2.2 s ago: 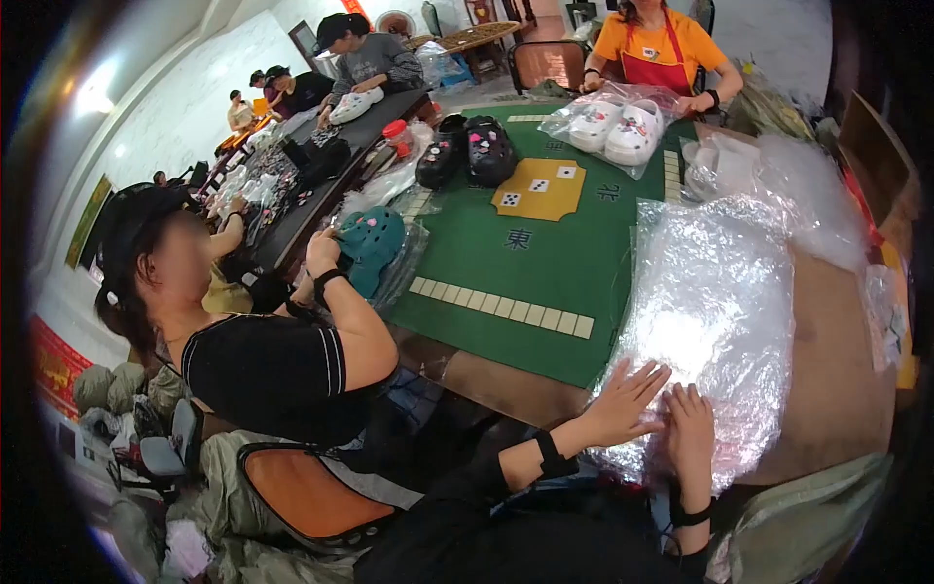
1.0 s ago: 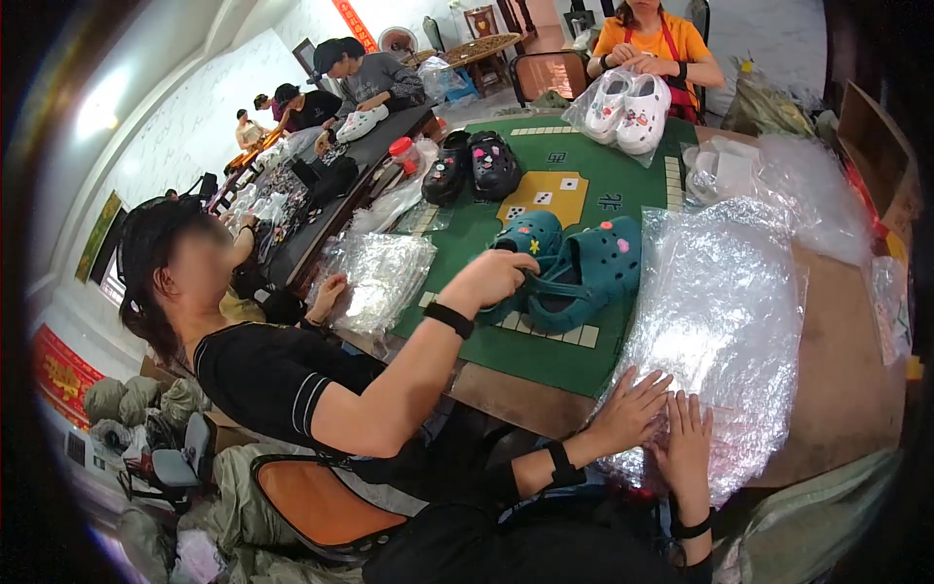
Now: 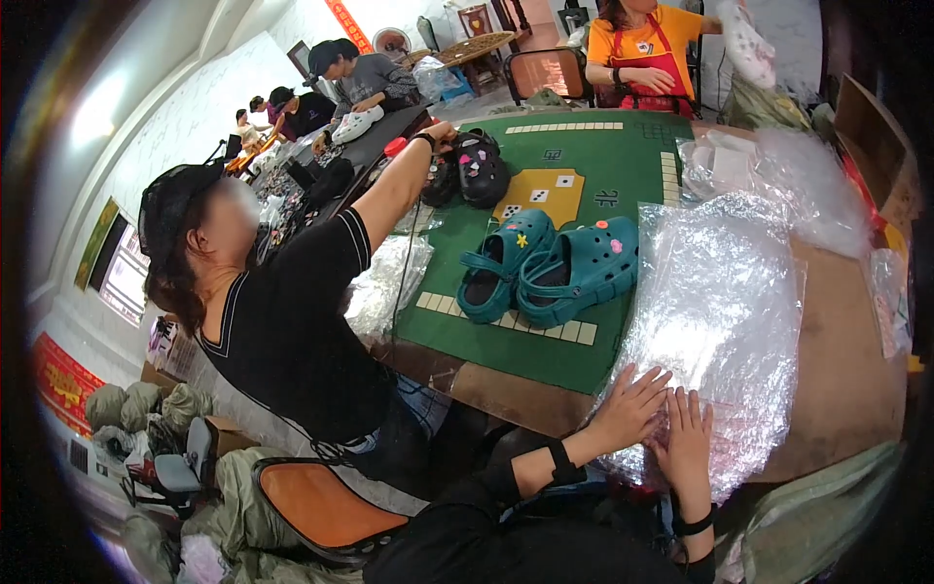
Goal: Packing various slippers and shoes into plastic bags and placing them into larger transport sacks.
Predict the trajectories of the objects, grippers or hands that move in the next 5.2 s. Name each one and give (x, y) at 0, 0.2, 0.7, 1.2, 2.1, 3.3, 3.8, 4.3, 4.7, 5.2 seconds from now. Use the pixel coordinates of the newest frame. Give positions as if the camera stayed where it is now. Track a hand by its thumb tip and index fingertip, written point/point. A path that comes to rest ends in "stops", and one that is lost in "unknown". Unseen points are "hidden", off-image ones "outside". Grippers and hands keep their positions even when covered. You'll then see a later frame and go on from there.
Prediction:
teal clog with pink charms: (579, 272) (579, 272) (579, 272) (579, 270) (600, 303) stops
bagged pair of white clogs: (747, 47) (747, 47) (747, 47) (747, 47) (747, 47) (747, 47) (856, 333) hidden hidden hidden
green woven sack: (810, 517) (810, 517) (810, 517) (810, 517) (810, 517) (810, 517) (810, 517) (810, 517) (810, 517) (796, 535)
left hand: (657, 421)/(667, 389) (657, 421)/(667, 389) (588, 328)/(573, 296) (535, 282)/(521, 258) (608, 334)/(588, 301) outside outside/(754, 577) (732, 547)/(772, 522) (739, 564)/(785, 546) (760, 520)/(758, 516)

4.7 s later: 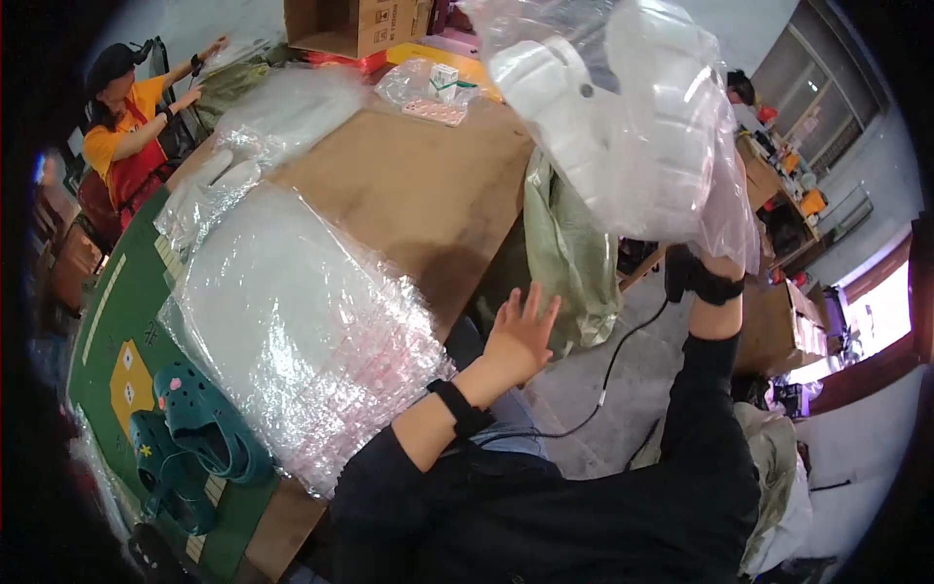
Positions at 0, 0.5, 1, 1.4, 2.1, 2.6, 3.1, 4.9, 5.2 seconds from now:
bagged pair of white clogs: (620, 117) (614, 201) (527, 295) (513, 308) hidden hidden hidden (518, 317) (518, 317)
green woven sack: (562, 263) (553, 279) (564, 247) (543, 247) stops
left hand: (548, 352)/(554, 299) (505, 326)/(500, 327) (499, 325)/(495, 327) (485, 350)/(492, 318) (361, 409)/(329, 379) (365, 405)/(331, 376) (366, 405)/(332, 376) (199, 474)/(185, 474) (200, 467)/(188, 470)
right hand: (686, 144)/(677, 135) (666, 222)/(654, 213) (541, 296)/(547, 285) (514, 306)/(516, 293) (350, 405)/(323, 372) (360, 407)/(332, 367) (361, 403)/(332, 371) (335, 427)/(325, 395) (333, 429)/(322, 396)

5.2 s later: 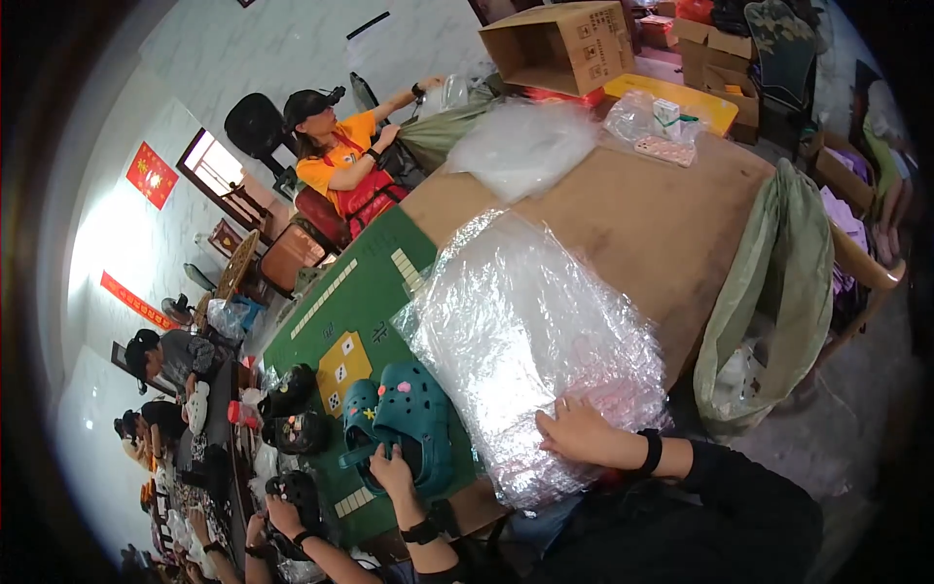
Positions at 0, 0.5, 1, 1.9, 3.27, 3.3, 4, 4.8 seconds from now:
left hand: (395, 446)/(381, 445) (402, 439)/(372, 432) (535, 432)/(507, 402) (579, 414)/(561, 392) (520, 436)/(505, 406) (513, 438)/(497, 405) unknown
right hand: (543, 446)/(543, 415) (546, 443)/(547, 414) (552, 443)/(545, 415) (582, 425)/(567, 398) (568, 432)/(562, 406) (568, 433)/(563, 408) (760, 546)/(705, 541) (561, 452)/(528, 440)

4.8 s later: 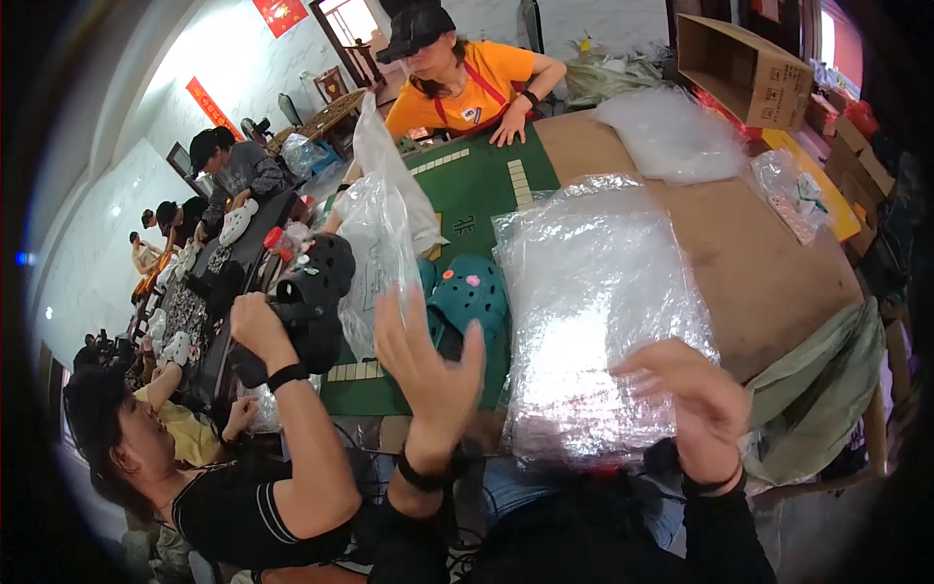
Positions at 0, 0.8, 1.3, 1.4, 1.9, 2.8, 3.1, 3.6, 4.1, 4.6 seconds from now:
frosted bag with printed label: (374, 263) (423, 181) (598, 296) (603, 295) (601, 298) (572, 299) (551, 296) stops
frosted plastic bag: (401, 182) (401, 182) (401, 182) (401, 182) (401, 182) (401, 182) (424, 221) (501, 89) (357, 146) (357, 146)
left hand: (484, 330)/(420, 288) (439, 298)/(438, 287) (547, 385)/(572, 365) (544, 388)/(566, 368) (537, 375)/(550, 356) (557, 383)/(574, 349) (563, 385)/(574, 350) (560, 388)/(571, 355) (558, 387)/(567, 355) (566, 385)/(563, 358)
right hand: (663, 423)/(638, 396) (593, 397)/(594, 358) (634, 387)/(636, 375) (621, 401)/(622, 382) (668, 356)/(666, 333) (517, 293)/(490, 273) (490, 219)/(489, 195) (574, 143)/(570, 111) (509, 200)/(504, 185) (399, 355)/(403, 322)

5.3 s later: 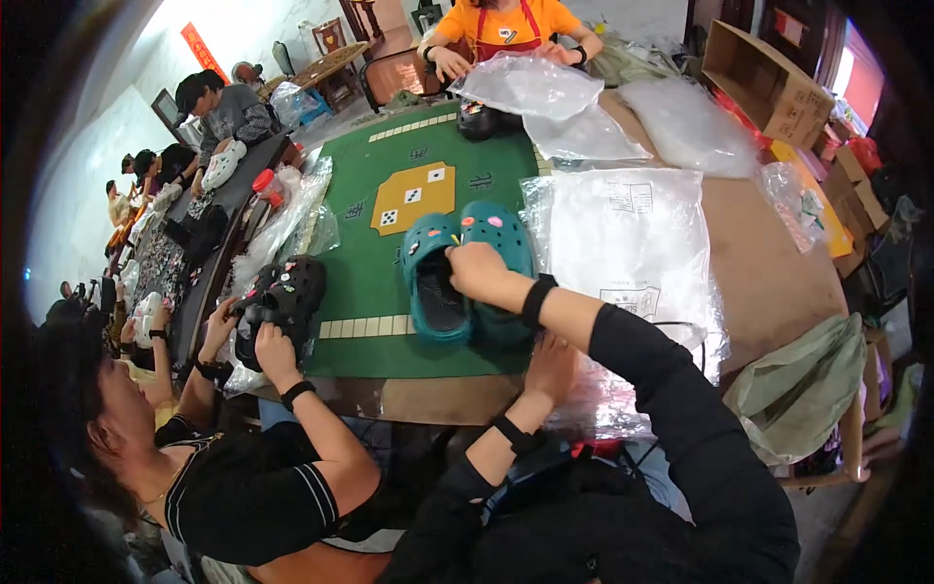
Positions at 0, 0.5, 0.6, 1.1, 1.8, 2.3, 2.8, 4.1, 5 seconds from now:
teal clog with yellow star charm: (433, 277) (497, 276) (497, 251) (556, 221) (588, 131) (575, 106) (512, 68) stops
teal clog with pink charms: (499, 263) (520, 215) (563, 195) (660, 171) (623, 160) (598, 134) (629, 54) stops
frosted bag with printed label: (628, 255) (628, 255) (628, 255) (628, 255) (628, 255) (628, 255) (628, 255) (582, 252) (597, 250)
left hand: (573, 360)/(573, 335) (581, 357)/(586, 324) (579, 357)/(588, 319) (566, 356)/(583, 321) (582, 380)/(590, 349) (588, 382)/(596, 351) (582, 379)/(591, 347) (491, 325)/(493, 303) unknown
right hand: (457, 270)/(455, 266) (564, 216)/(538, 203) (598, 213)/(570, 195) (665, 223)/(635, 192) (625, 135)/(616, 124) (595, 112)/(616, 102) (550, 150)/(545, 142) (650, 339)/(652, 308) (598, 370)/(601, 359)

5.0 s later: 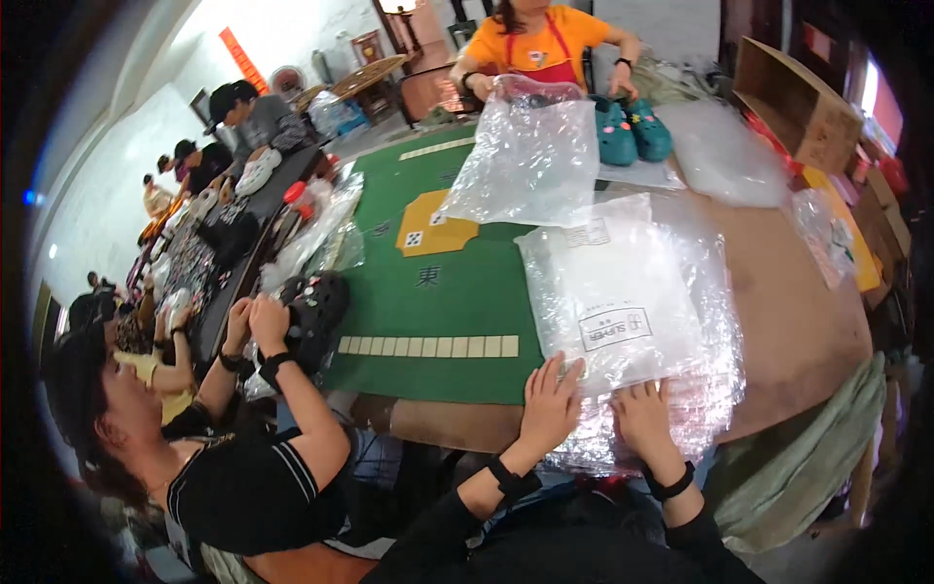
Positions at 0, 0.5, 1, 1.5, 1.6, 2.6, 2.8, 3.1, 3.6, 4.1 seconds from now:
frosted bag with printed label: (605, 291) (610, 291) (612, 288) (613, 292) (599, 300) (562, 286) (551, 286) (581, 292) (587, 288) (612, 297)
shiny clear plastic bag: (698, 343) (698, 343) (698, 343) (698, 343) (696, 338) (721, 249) (687, 266) (683, 311) stops
right hand: (613, 404)/(618, 393) (606, 408)/(616, 390) (604, 408)/(614, 390) (614, 401)/(613, 385) (617, 393)/(611, 372) (662, 296)/(664, 254) (613, 356)/(626, 289) (644, 343)/(640, 309) (666, 419)/(644, 393) (609, 443)/(628, 394)

